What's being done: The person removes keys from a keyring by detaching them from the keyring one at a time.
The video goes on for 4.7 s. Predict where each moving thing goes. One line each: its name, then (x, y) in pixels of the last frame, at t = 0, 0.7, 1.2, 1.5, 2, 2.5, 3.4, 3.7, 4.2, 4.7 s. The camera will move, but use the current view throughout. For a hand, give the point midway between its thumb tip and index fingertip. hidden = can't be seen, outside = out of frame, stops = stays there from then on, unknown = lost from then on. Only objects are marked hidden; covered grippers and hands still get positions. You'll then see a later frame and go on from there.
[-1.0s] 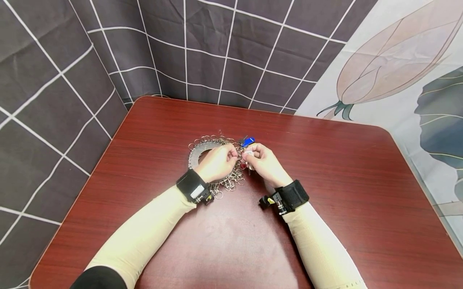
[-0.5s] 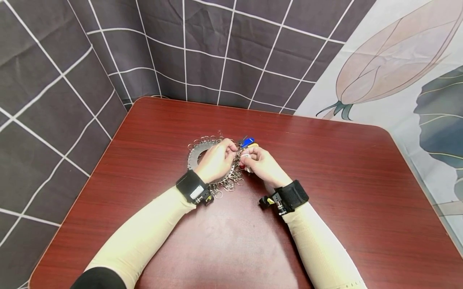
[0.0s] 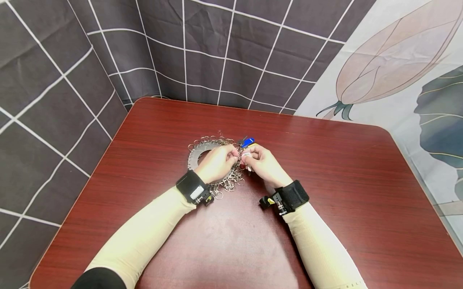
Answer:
silver key with green tag: (247, 160) (247, 159) (247, 160) (246, 159) (247, 159) (247, 159) (263, 154) (277, 154) (318, 157) (331, 161)
right hand: (246, 156) (246, 155) (245, 157) (246, 156) (247, 153) (247, 152) (265, 146) (278, 145) (323, 149) (336, 153)

